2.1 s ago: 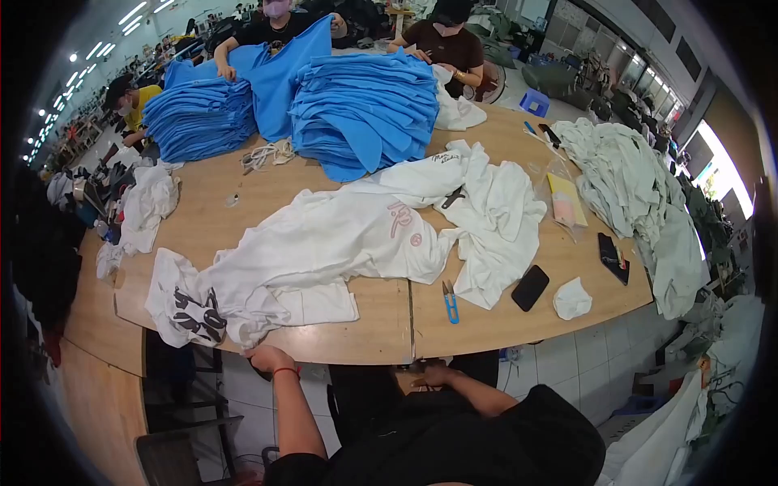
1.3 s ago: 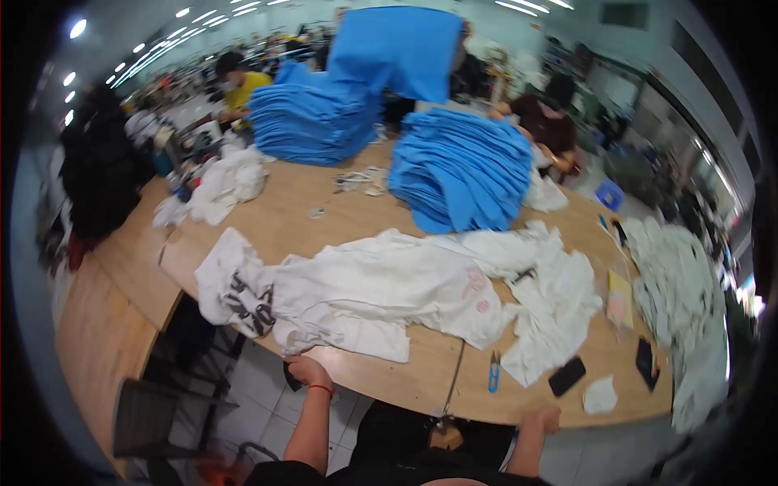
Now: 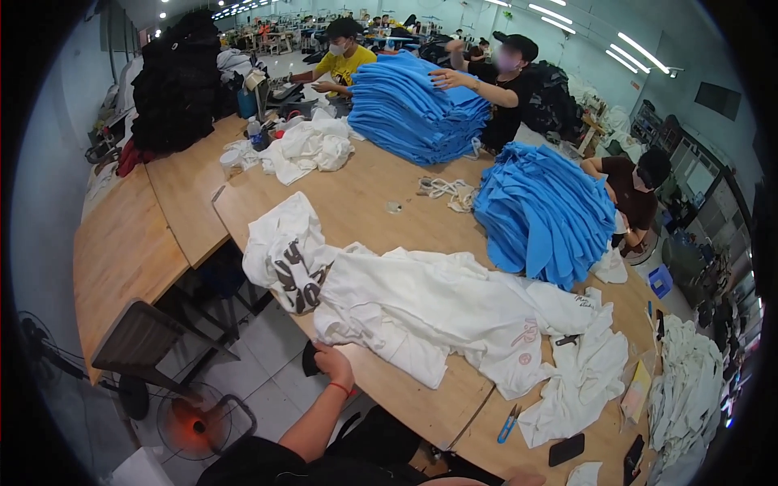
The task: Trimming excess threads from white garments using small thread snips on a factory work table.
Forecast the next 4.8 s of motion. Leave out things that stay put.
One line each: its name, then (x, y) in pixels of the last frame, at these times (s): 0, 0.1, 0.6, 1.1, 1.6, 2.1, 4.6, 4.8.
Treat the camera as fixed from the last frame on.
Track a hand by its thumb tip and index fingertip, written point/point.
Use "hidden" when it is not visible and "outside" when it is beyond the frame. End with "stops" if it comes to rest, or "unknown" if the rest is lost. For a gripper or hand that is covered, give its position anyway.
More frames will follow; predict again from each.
black face mask: (311, 358) (306, 360) (357, 394) (451, 439) (489, 463) (498, 419) hidden hidden
left hand: (314, 339)/(330, 350) (312, 342)/(327, 352) (304, 333)/(320, 337) (440, 450)/(429, 465) (473, 453)/(480, 463) (483, 432)/(497, 424) unknown
right hand: (547, 440)/(536, 446) (555, 435)/(542, 439) (533, 480)/(528, 484) (528, 472)/(543, 461) (488, 475)/(516, 436) (487, 459)/(513, 434) unknown

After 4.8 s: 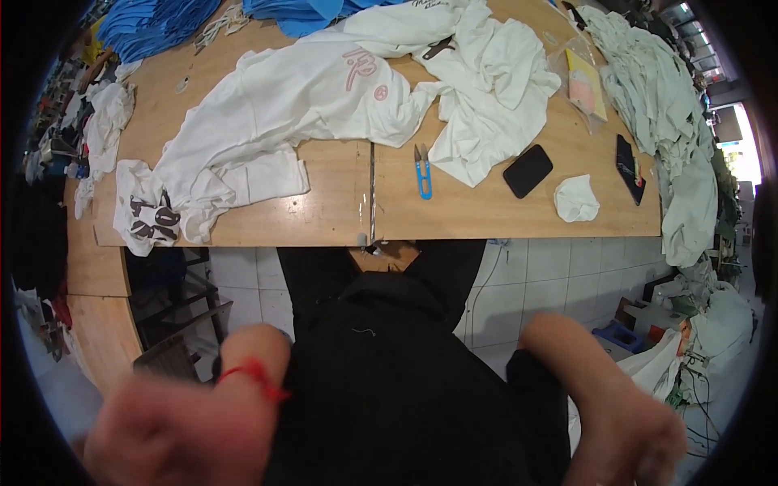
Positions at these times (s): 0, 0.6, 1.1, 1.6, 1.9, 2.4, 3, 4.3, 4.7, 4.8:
left hand: outside/(148, 475) (384, 466)/(408, 437) (312, 200)/(302, 168) (297, 203)/(291, 174) (295, 206)/(291, 178) (286, 210)/(276, 191) (346, 301)/(344, 289) (333, 316)/(342, 311) (339, 309)/(336, 307) (342, 297)/(339, 292)
right hand: outside (435, 211)/(436, 198) (429, 205)/(423, 185) (411, 199)/(406, 175) (414, 200)/(409, 170) (423, 200)/(422, 176) (405, 295)/(407, 268) (403, 263)/(401, 255) (394, 259)/(394, 255) (404, 264)/(402, 257)

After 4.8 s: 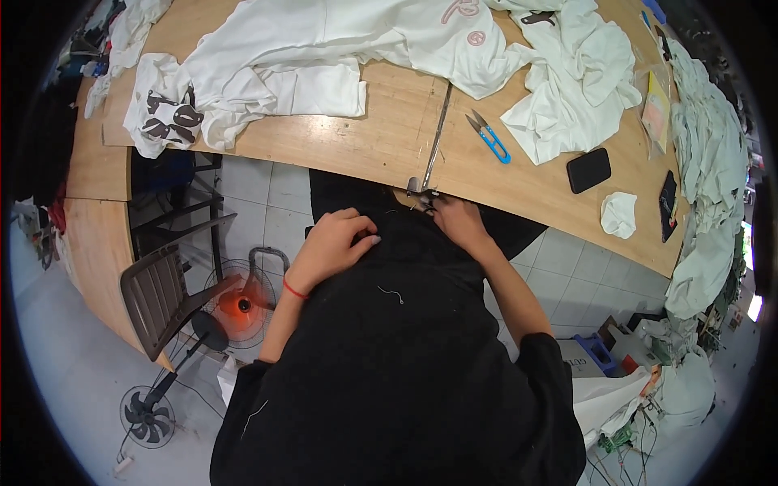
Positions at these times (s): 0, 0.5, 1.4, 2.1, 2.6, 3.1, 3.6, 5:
blue thread snips: (491, 139) (491, 139) (491, 139) (483, 124) (492, 135) (488, 143) (516, 156) (484, 167)
white shirt with pink lettering: (346, 34) (346, 34) (346, 34) (346, 34) (346, 34) (330, 18) (337, 83) (362, 101)
left hand: (375, 240)/(373, 234) (410, 223)/(417, 204) (392, 201)/(393, 193) (328, 108)/(310, 87) (333, 109)/(314, 89) (325, 26)/(330, 30) (376, 180)/(375, 164) (387, 212)/(389, 198)
right hand: (439, 216)/(439, 209) (429, 229)/(431, 212) (433, 205)/(437, 201) (475, 150)/(481, 122) (495, 146)/(497, 132) (487, 144)/(499, 136) (506, 140)/(516, 148) (473, 156)/(474, 130)

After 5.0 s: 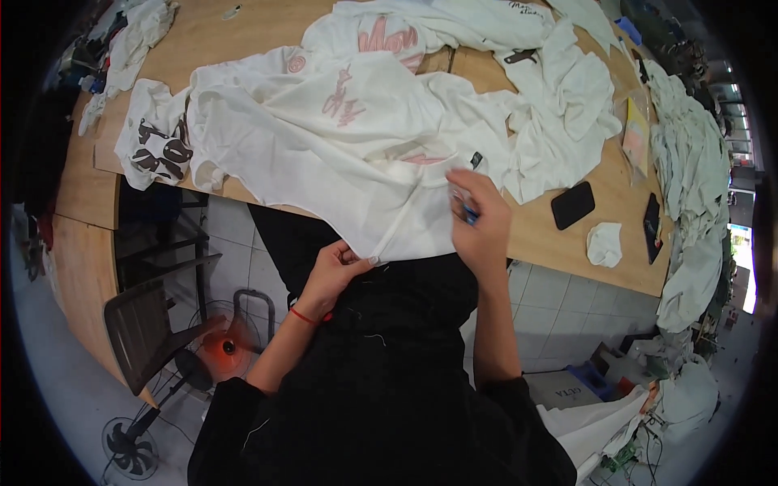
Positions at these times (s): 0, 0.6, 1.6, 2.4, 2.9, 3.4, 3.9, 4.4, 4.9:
blue thread snips: (468, 211) (517, 191) (448, 260) (444, 254) (443, 252) (456, 241) (448, 255) (446, 255) (441, 250)
left hand: (373, 260)/(374, 246) (360, 265)/(365, 251) (395, 246)/(405, 218) (404, 246)/(409, 209) (404, 245)/(407, 204) (408, 244)/(410, 203) (405, 244)/(399, 215) (401, 250)/(394, 211) (402, 248)/(393, 207)
right hand: (457, 201)/(457, 175) (483, 173)/(483, 167) (438, 260)/(459, 242) (430, 255)/(452, 241) (430, 251)/(450, 238) (433, 246)/(460, 227) (434, 254)/(456, 237) (436, 255)/(457, 239) (426, 256)/(444, 236)

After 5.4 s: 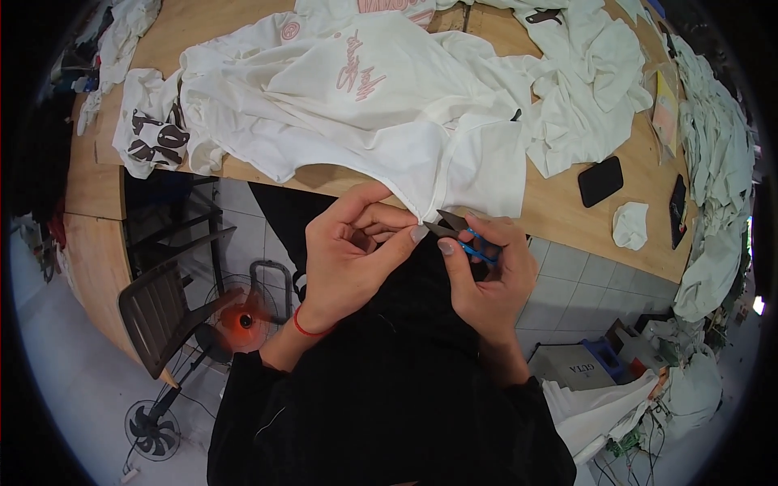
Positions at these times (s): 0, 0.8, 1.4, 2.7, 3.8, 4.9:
blue thread snips: (462, 237) (484, 224) (420, 266) (458, 240) (471, 223) (457, 248)
right hand: (447, 241)/(470, 220) (463, 239)/(485, 209) (434, 222)/(434, 211) (443, 244)/(469, 223) (452, 238)/(468, 214) (426, 234)/(428, 226)

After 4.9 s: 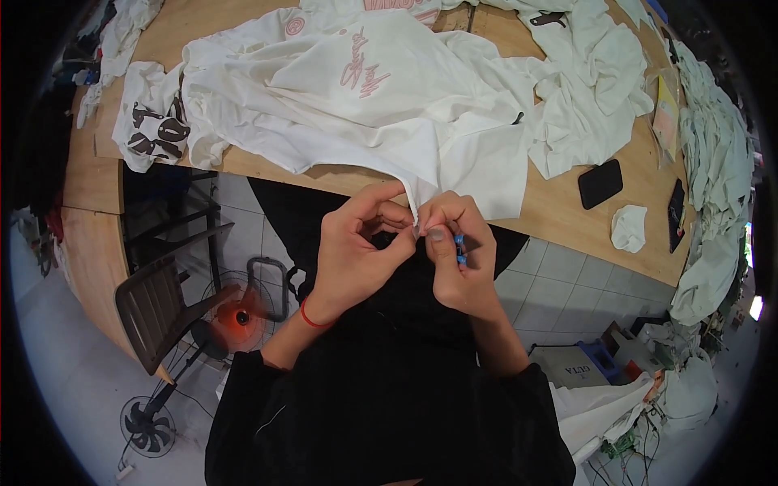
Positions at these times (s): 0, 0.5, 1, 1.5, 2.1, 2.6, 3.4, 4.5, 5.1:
blue thread snips: (459, 247) (475, 242) (434, 254) (461, 250) (514, 238) (465, 227) (469, 220) (445, 263) (466, 278)
left hand: (413, 231)/(407, 186) (402, 224)/(394, 171) (403, 227)/(401, 178) (406, 224)/(385, 188) (354, 193)/(358, 175) (400, 214)/(405, 181) (410, 204)/(414, 200) (408, 204)/(409, 200) (408, 194)/(410, 192)
right hand: (429, 232)/(431, 224) (441, 217)/(440, 195) (431, 229)/(429, 225) (424, 236)/(426, 233) (474, 224)/(483, 213) (431, 210)/(433, 205) (436, 212)/(432, 219) (438, 214)/(446, 208) (441, 231)/(441, 234)

